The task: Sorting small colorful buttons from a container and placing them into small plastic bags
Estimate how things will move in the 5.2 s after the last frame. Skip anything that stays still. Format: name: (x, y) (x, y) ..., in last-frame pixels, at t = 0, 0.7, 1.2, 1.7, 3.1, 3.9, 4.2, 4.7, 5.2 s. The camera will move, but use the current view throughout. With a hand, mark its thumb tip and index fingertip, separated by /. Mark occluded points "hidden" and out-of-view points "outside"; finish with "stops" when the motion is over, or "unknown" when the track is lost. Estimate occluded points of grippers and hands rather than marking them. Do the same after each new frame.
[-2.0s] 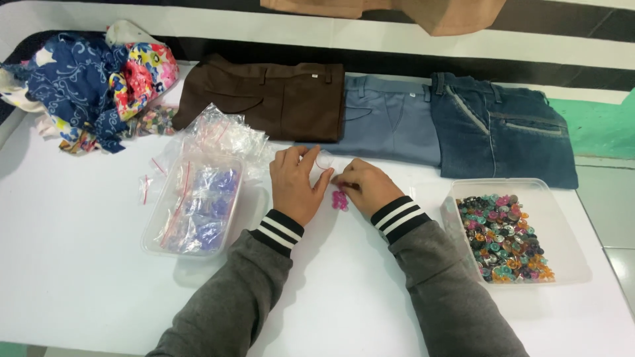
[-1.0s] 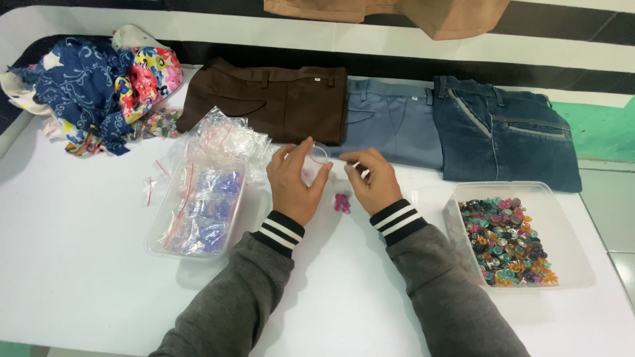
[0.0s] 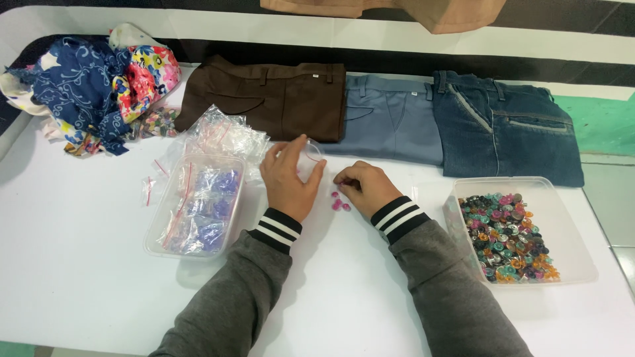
small clear zip bag: (310, 160) (311, 161) (319, 168) (312, 172) (313, 168) (321, 172) (321, 181) (322, 184) (327, 183)
bunch of pink buttons: (339, 201) (339, 201) (336, 201) (306, 181) hidden (311, 183) (323, 201) (333, 193) (340, 186)
left hand: (323, 164)/(304, 139) (326, 163)/(311, 138) (334, 172)/(321, 148) (333, 172)/(318, 150) (326, 170)/(311, 148) (339, 175)/(321, 152) (338, 175)/(323, 165) (317, 174)/(302, 173) (315, 178)/(307, 186)
right hand: (343, 188)/(336, 183) (348, 157)/(341, 146) (339, 204)/(330, 193) (336, 191)/(329, 185) (340, 199)/(338, 196) (347, 174)/(341, 148) (333, 189)/(327, 160) (349, 170)/(343, 167) (346, 169)/(347, 169)

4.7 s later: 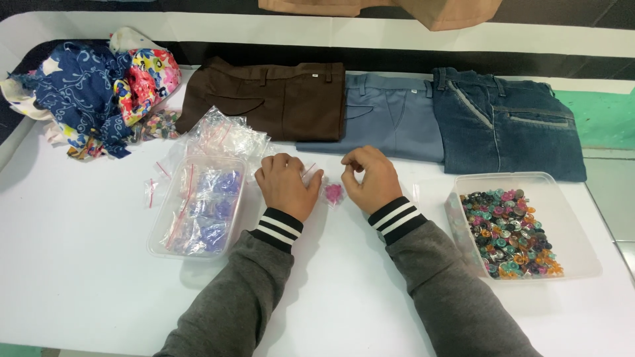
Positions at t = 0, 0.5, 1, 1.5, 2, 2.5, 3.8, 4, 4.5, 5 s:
small clear zip bag: (322, 183) (328, 182) (328, 182) (330, 181) (327, 183) (329, 184) stops
bunch of pink buttons: (333, 192) (341, 185) (338, 185) (338, 186) (333, 192) (338, 191) (344, 190) (347, 190) (341, 190) (342, 186)
left hand: (317, 173)/(302, 172) (315, 177)/(307, 185) (316, 175)/(310, 187) (318, 175)/(312, 187) (316, 175)/(313, 185) (318, 177)/(315, 186) (323, 174)/(323, 176) (327, 172)/(327, 172) (326, 179)/(326, 179) (323, 173)/(324, 171)
right hand: (349, 168)/(343, 165) (346, 167)/(347, 168) (345, 176)/(345, 176) (347, 178)/(351, 185) (339, 190)/(338, 187) (344, 197)/(343, 195) (346, 197)/(356, 173) (345, 197)/(353, 185) (350, 190)/(349, 186) (351, 186)/(358, 177)

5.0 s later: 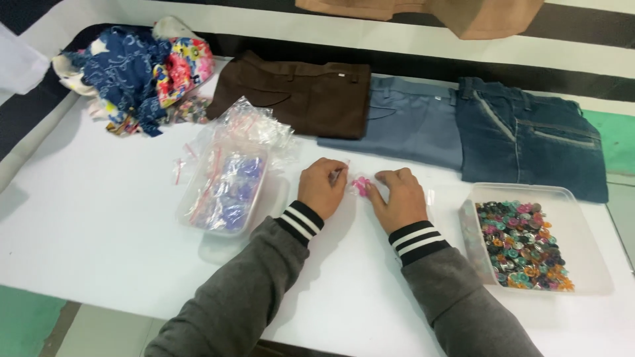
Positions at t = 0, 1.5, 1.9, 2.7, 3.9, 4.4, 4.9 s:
small clear zip bag: (352, 180) (353, 214) (353, 200) (314, 194) (235, 172) (225, 172) (225, 172)
bunch of pink buttons: (361, 185) (359, 226) (343, 210) (300, 194) (230, 171) stops
left hand: (344, 171)/(345, 169) (350, 220)/(336, 192) (342, 212)/(343, 197) (300, 202)/(291, 179) (222, 175)/(216, 163) (334, 233)/(327, 218) (380, 211)/(388, 199)
right hand: (370, 186)/(378, 178) (358, 205)/(353, 199) (370, 201)/(372, 182) (339, 201)/(333, 191) (240, 195)/(248, 179) (349, 231)/(349, 216) (395, 229)/(390, 216)

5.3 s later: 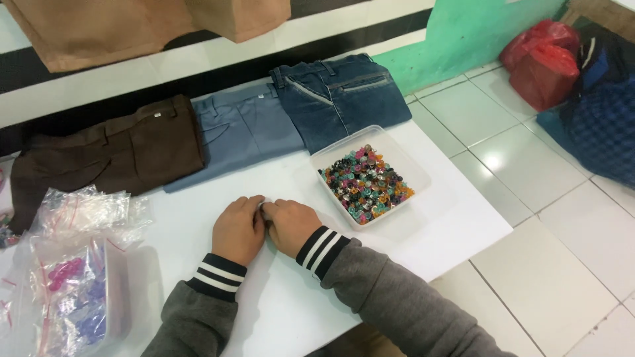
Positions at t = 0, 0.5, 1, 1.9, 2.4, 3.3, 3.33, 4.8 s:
left hand: (258, 216)/(262, 201) (259, 218)/(262, 205) (263, 210)/(267, 186) (324, 185)/(330, 173) (325, 186)/(329, 178) (321, 183)/(327, 172) (321, 184)/(327, 173) (337, 181)/(340, 169)
right hand: (276, 223)/(269, 214) (275, 224)/(270, 218) (277, 222)/(269, 207) (370, 177)/(365, 175) (373, 171)/(366, 168) (350, 190)/(344, 181) (353, 185)/(348, 178) (357, 170)/(349, 158)

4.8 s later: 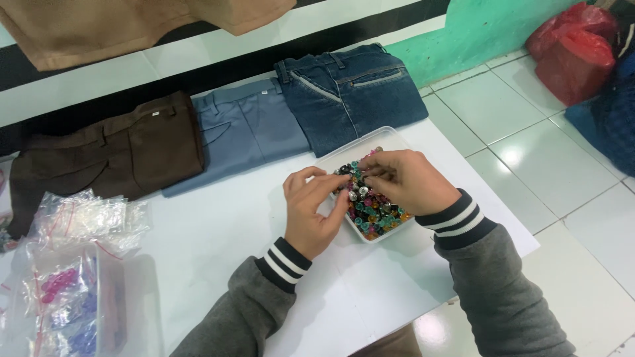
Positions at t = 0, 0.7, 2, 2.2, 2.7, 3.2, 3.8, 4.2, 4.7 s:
pink button: (348, 184) (351, 186) (356, 187) (356, 187) (353, 187) (344, 183) (332, 185) (315, 190) (252, 213)
pink button: hidden hidden hidden hidden hidden (370, 158) (339, 182) (320, 187) (255, 211)
left hand: (345, 193)/(349, 179) (348, 191)/(357, 180) (358, 192)/(360, 183) (358, 192)/(360, 183) (353, 192)/(355, 181) (344, 188)/(347, 178) (335, 189)/(335, 179) (318, 194)/(316, 187) (257, 217)/(250, 211)
right hand: (368, 180)/(359, 165) (369, 199)/(367, 190) (387, 192)/(379, 187) (383, 194)/(374, 184) (388, 168)/(379, 160) (384, 172)/(376, 169) (347, 187)/(338, 181) (325, 188)/(314, 184) (263, 213)/(248, 206)

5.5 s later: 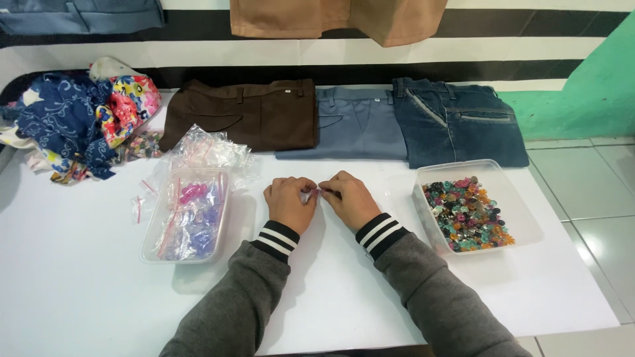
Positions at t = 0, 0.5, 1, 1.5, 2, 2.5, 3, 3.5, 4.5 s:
pink button: (315, 190) (316, 193) (317, 193) (326, 191) (337, 189) stops
pink button: (319, 189) (320, 192) (325, 192) (339, 191) (345, 189) stops
pink button: hidden hidden hidden hidden hidden hidden (461, 186) (459, 189) (447, 187)
left hand: (312, 199)/(313, 191) (309, 197)/(313, 193) (316, 198)/(315, 190) (331, 185)/(339, 171) (422, 202)/(436, 195) (449, 190)/(461, 189) (456, 192)/(468, 176) (458, 194)/(465, 185) (447, 192)/(452, 184)
right hand: (324, 193)/(319, 186) (326, 194)/(321, 187) (324, 197)/(320, 184) (341, 197)/(342, 167) (470, 188)/(469, 183) (468, 188)/(463, 186) (472, 191)/(471, 190) (471, 192)/(467, 188) (460, 197)/(457, 191)

